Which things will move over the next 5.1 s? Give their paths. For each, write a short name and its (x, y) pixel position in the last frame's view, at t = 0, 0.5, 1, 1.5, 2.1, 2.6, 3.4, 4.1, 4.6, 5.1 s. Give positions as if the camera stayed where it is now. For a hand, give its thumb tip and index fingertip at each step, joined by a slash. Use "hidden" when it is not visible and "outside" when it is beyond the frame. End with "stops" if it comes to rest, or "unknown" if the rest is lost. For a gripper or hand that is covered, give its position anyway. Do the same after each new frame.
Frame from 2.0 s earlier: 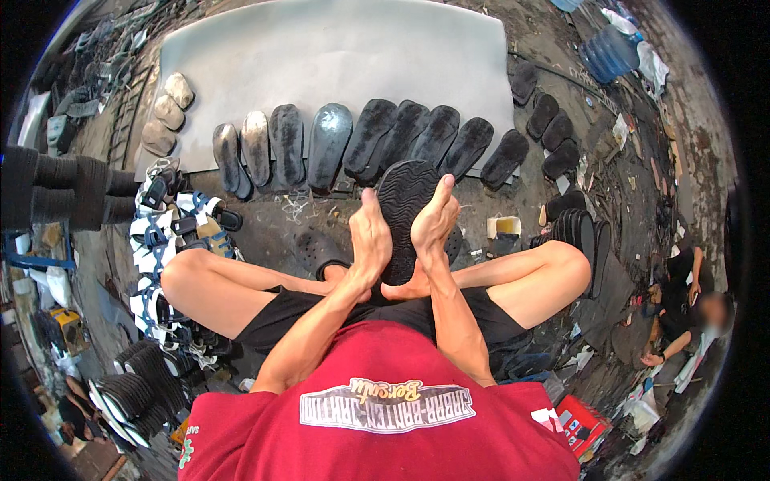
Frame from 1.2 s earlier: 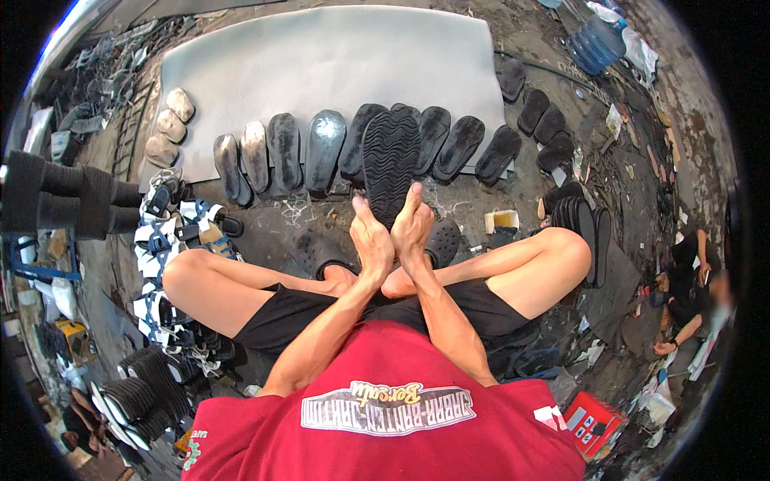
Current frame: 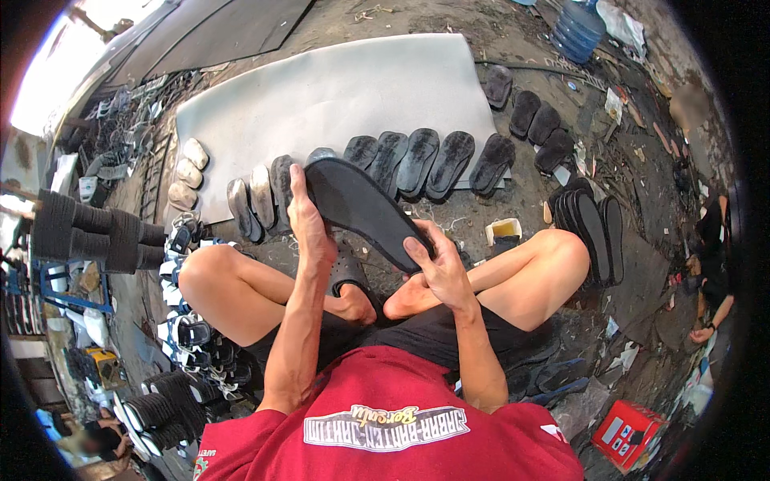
black assembled sandal sole: (363, 210) (389, 219) (441, 146) (444, 97) stops
smooth black sandal midsole: (491, 164) (491, 164) (491, 164) (497, 160) (435, 167) (325, 247) (276, 298) (286, 276) (273, 247) (283, 253)
black wavy-tread outsole: (491, 164) (491, 164) (491, 164) (497, 160) (435, 167) (329, 248) (396, 295) (321, 249) (316, 241) (299, 242)
left hand: (297, 166)/(328, 168) (340, 170)/(354, 186) (354, 193)/(362, 197) (340, 196)/(356, 221) (401, 236)/(400, 197) (355, 242)/(343, 226) (223, 256)/(266, 214) (238, 244)/(275, 199) (248, 230)/(297, 174) (248, 235)/(296, 177)
right hand: (407, 239)/(406, 226) (422, 243)/(433, 220) (447, 178)/(457, 150) (472, 177)/(498, 161) (451, 187)/(448, 186) (353, 303)/(356, 243) (444, 256)/(371, 272) (335, 297)/(341, 251) (316, 297)/(317, 248) (319, 300)/(321, 250)

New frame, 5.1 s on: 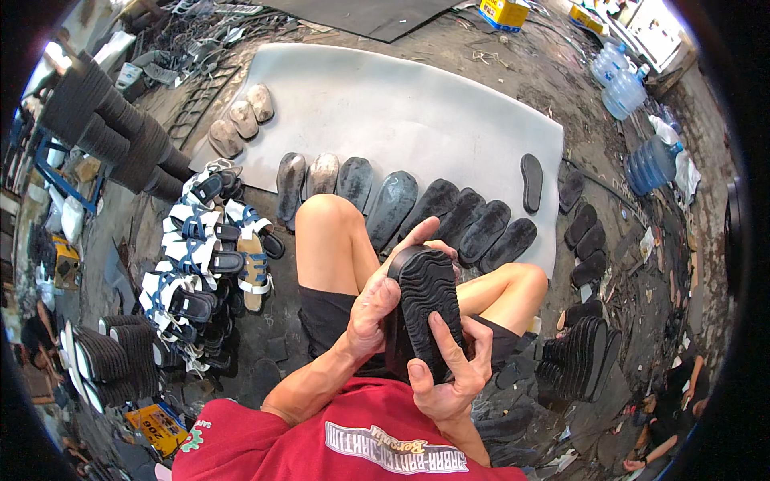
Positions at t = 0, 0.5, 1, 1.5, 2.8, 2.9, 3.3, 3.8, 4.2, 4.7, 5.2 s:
smooth black sandal midsole: (403, 313) (402, 319) (406, 323) (388, 303) (468, 342) (468, 343) (466, 343) (451, 350) (450, 351) (444, 348) (417, 356)
black wavy-tread outsole: (430, 310) (426, 314) (419, 321) (390, 301) (464, 345) (463, 346) (461, 347) (445, 352) (443, 353) (434, 350) (409, 357)
left hand: (388, 286)/(430, 223) (386, 300)/(429, 229) (391, 279)/(431, 253) (339, 230)/(370, 224) (430, 332)/(457, 376) (428, 333)/(455, 377) (424, 349)/(451, 371) (461, 354)/(474, 298) (462, 344)/(474, 303) (445, 327)/(464, 301) (440, 272)/(431, 284)
right hand: (403, 362)/(432, 318) (403, 370)/(428, 323) (402, 363)/(420, 317) (415, 342)/(438, 295) (509, 305)/(510, 296) (506, 306)/(508, 296) (498, 312)/(500, 302) (469, 322)/(476, 310) (469, 321)/(477, 310) (470, 311)/(461, 312) (441, 277)/(435, 288)

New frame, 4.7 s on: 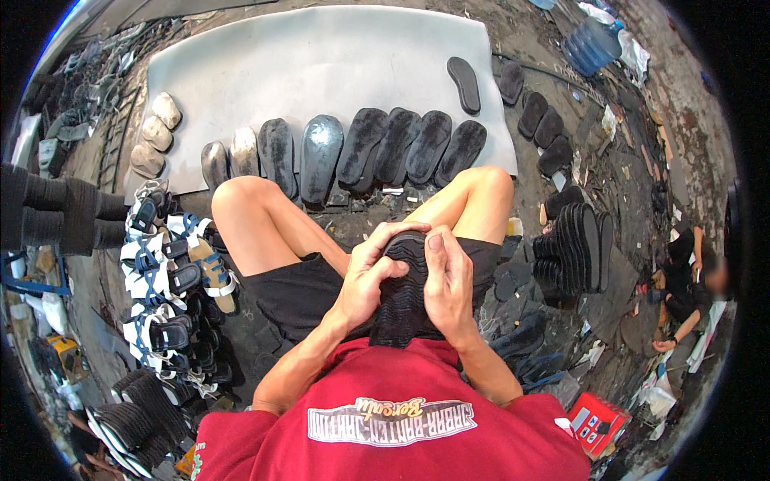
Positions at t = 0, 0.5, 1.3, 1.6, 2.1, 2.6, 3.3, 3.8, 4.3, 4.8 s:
smooth black sandal midsole: (403, 291) (382, 306) (369, 200) (336, 173) (370, 176) (425, 70) stops
black wavy-tread outsole: (403, 291) (382, 307) (369, 200) (336, 173) (368, 175) hidden hidden hidden hidden hidden
smooth black sandal midsole: (460, 152) (460, 152) (460, 152) (460, 152) (460, 152) (460, 152) (473, 110) (339, 248) (339, 267) (331, 260)
black wavy-tread outsole: (460, 152) (460, 152) (460, 152) (460, 152) (460, 152) (460, 152) (473, 107) (339, 248) (423, 253) (406, 247)
left hand: (405, 263)/(418, 227) (378, 204)/(378, 220) (325, 208)/(342, 216) (319, 198)/(328, 202) (339, 194)/(367, 197) (369, 204)/(387, 220) (392, 200)/(382, 192) (323, 212)/(318, 184) (294, 220)/(324, 197) (271, 228)/(302, 180)
right hand: (426, 236)/(419, 240) (383, 208)/(383, 222) (401, 202)/(391, 230) (386, 202)/(378, 221) (377, 189)/(378, 167) (445, 97)/(473, 98) (491, 115)/(498, 116) (400, 264)/(379, 227) (430, 253)/(396, 255) (425, 248)/(399, 212)

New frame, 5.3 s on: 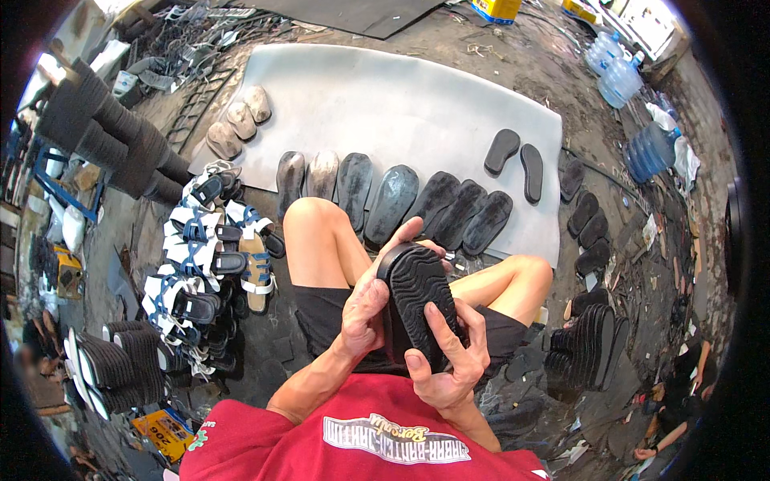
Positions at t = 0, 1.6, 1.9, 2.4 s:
smooth black sandal midsole: (399, 307) (401, 305) (398, 296) (424, 276)
black wavy-tread outsole: (423, 304) (411, 304) (405, 294) (420, 289)
left hand: (377, 285)/(413, 222) (399, 254)/(418, 246) (394, 240)/(406, 236) (349, 293)/(395, 237)
right hand: (401, 349)/(426, 306) (398, 335)/(412, 292) (391, 322)/(405, 279) (489, 293)/(487, 278)

